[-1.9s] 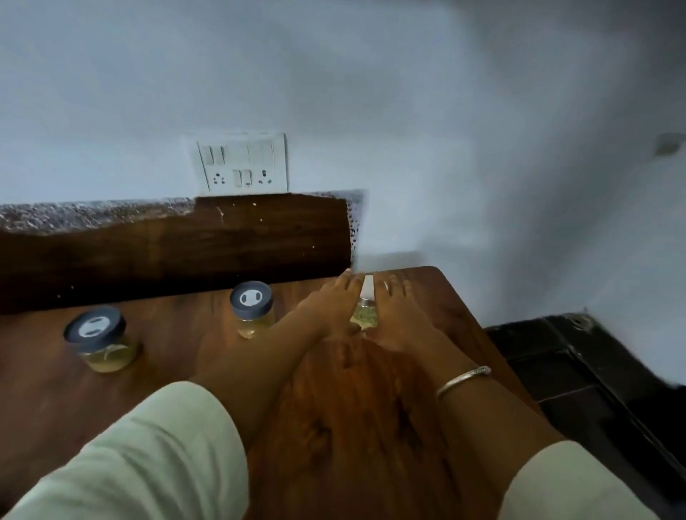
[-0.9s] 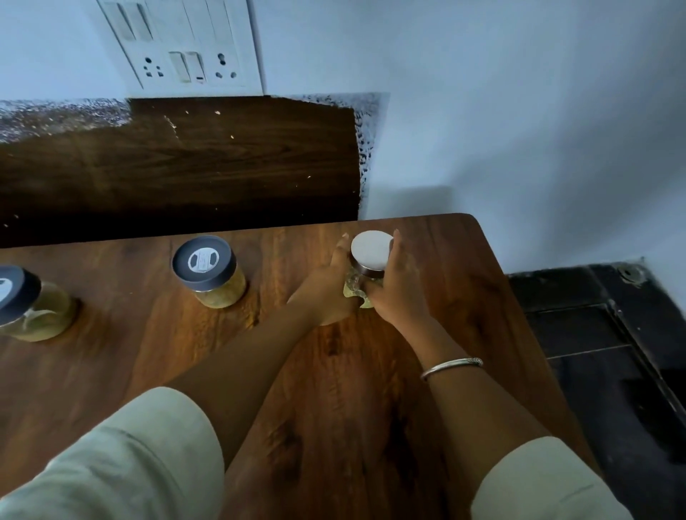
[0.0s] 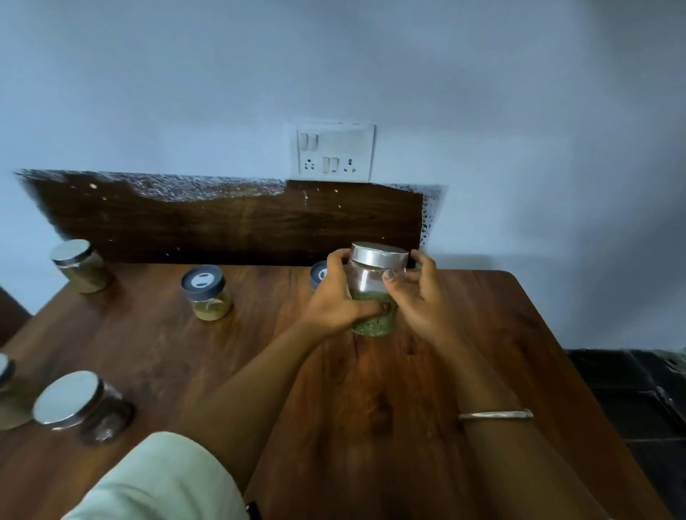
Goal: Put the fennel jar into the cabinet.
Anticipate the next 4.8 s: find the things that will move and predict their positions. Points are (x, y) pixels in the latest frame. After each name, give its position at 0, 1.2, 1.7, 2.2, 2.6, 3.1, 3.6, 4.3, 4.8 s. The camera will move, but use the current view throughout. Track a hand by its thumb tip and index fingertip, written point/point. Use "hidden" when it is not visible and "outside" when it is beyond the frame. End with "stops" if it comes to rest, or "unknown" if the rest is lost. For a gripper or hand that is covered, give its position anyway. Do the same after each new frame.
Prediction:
fennel jar with steel lid: (375, 289) (301, 257) (287, 255) (254, 257) (165, 214) outside outside outside outside
left hand: (381, 306)/(354, 253) (291, 295)/(278, 221) (280, 302)/(259, 223) (249, 302)/(220, 221) (177, 265)/(126, 169) (116, 46)/outside outside outside outside
right hand: (381, 274)/(407, 249) (298, 283)/(333, 230) (282, 303)/(298, 243) (258, 309)/(300, 223) (176, 272)/(231, 173) (137, 62)/outside outside outside outside

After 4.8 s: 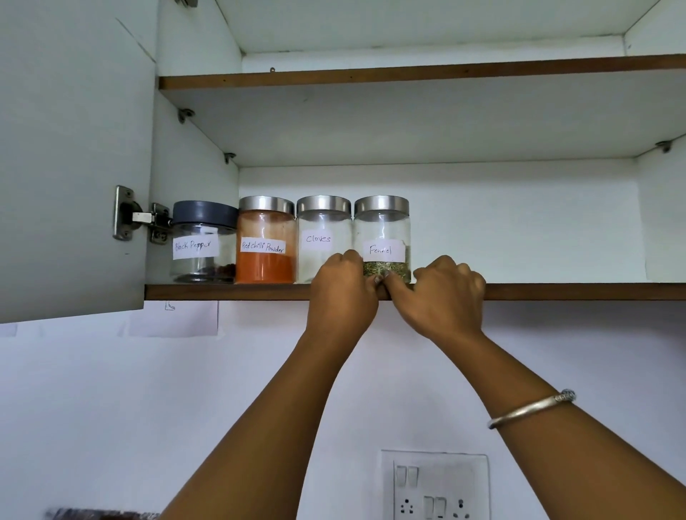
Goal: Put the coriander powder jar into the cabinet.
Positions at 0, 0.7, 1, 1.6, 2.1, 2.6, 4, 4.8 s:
left hand: (370, 267)/(357, 263) outside/(408, 431) outside outside outside outside outside outside
right hand: (392, 268)/(415, 286) outside/(422, 416) outside outside outside outside unknown

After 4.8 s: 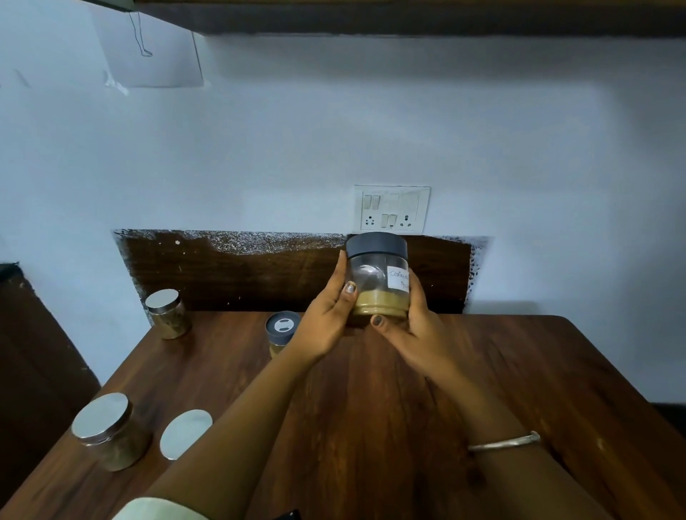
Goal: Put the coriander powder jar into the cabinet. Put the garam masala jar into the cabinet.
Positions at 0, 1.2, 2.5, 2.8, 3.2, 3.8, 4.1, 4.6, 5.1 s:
coriander powder jar with grey lid: (378, 278) (394, 277) outside outside outside outside outside outside hidden
left hand: (357, 283)/(341, 248) (377, 310)/(356, 257) outside outside outside outside (402, 37)/outside (315, 178)/(311, 113) (274, 306)/(267, 264)
right hand: (370, 314)/(402, 262) (389, 306)/(420, 254) outside outside outside outside (396, 41)/outside (320, 183)/(318, 113) (275, 310)/(279, 264)

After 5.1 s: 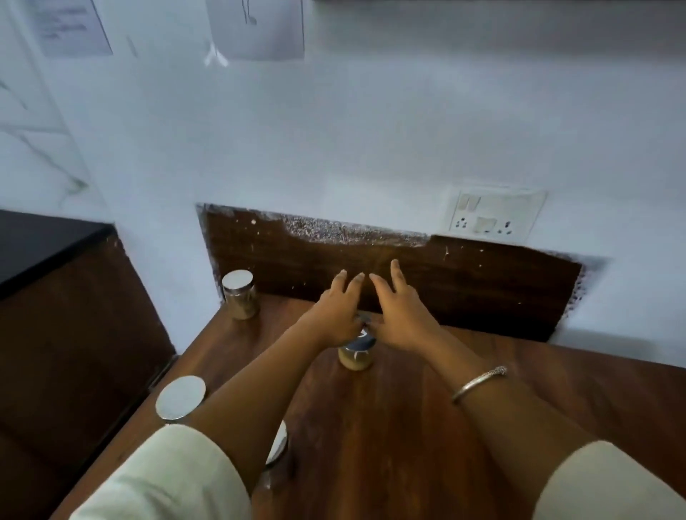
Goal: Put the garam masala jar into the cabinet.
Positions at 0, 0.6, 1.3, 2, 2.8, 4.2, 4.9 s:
garam masala jar with grey lid: (357, 346) (356, 337) (374, 326) (422, 364) (548, 362) (613, 344) outside
left hand: (363, 318)/(359, 269) (351, 361)/(343, 323) (378, 344)/(353, 298) (438, 407)/(385, 312) (519, 357)/(489, 303) (570, 381)/(515, 277) outside
right hand: (362, 322)/(372, 270) (350, 351)/(367, 314) (361, 335)/(393, 301) (412, 362)/(458, 319) (538, 386)/(549, 316) (575, 390)/(629, 294) outside

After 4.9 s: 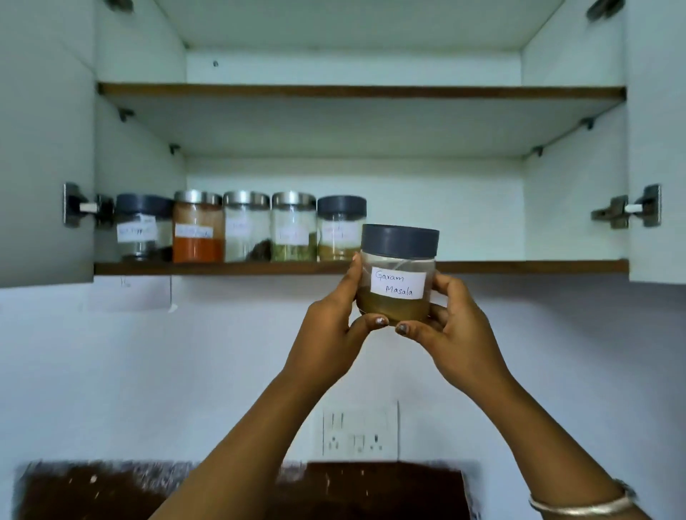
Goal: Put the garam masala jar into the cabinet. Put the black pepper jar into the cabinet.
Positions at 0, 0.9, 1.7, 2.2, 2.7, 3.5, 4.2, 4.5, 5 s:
garam masala jar with grey lid: (397, 274) (399, 227) stops
left hand: (382, 312)/(358, 246) (391, 251)/(372, 215) (381, 264)/(371, 224) (350, 364)/(342, 305) outside outside outside outside outside
right hand: (393, 322)/(419, 275) (406, 249)/(430, 208) (382, 273)/(416, 224) (338, 374)/(346, 296) outside outside outside outside outside

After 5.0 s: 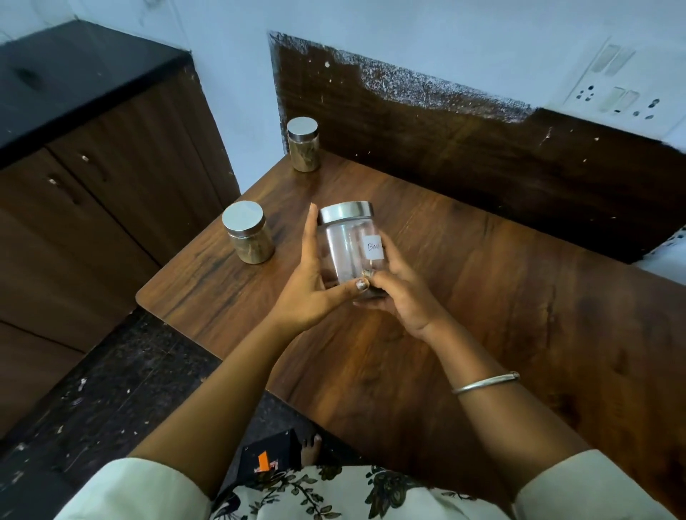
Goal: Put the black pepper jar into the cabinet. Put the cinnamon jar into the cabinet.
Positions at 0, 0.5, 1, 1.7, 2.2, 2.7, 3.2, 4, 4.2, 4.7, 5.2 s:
black pepper jar with steel lid: (355, 250) (392, 262) (405, 272) (589, 198) hidden hidden hidden hidden hidden hidden hidden
left hand: (366, 283)/(320, 204) (380, 299)/(343, 212) (396, 316)/(349, 220) (517, 257)/(513, 127) outside unknown
right hand: (359, 273)/(360, 227) (380, 301)/(401, 229) (396, 313)/(426, 228) (545, 256)/(633, 153) unknown

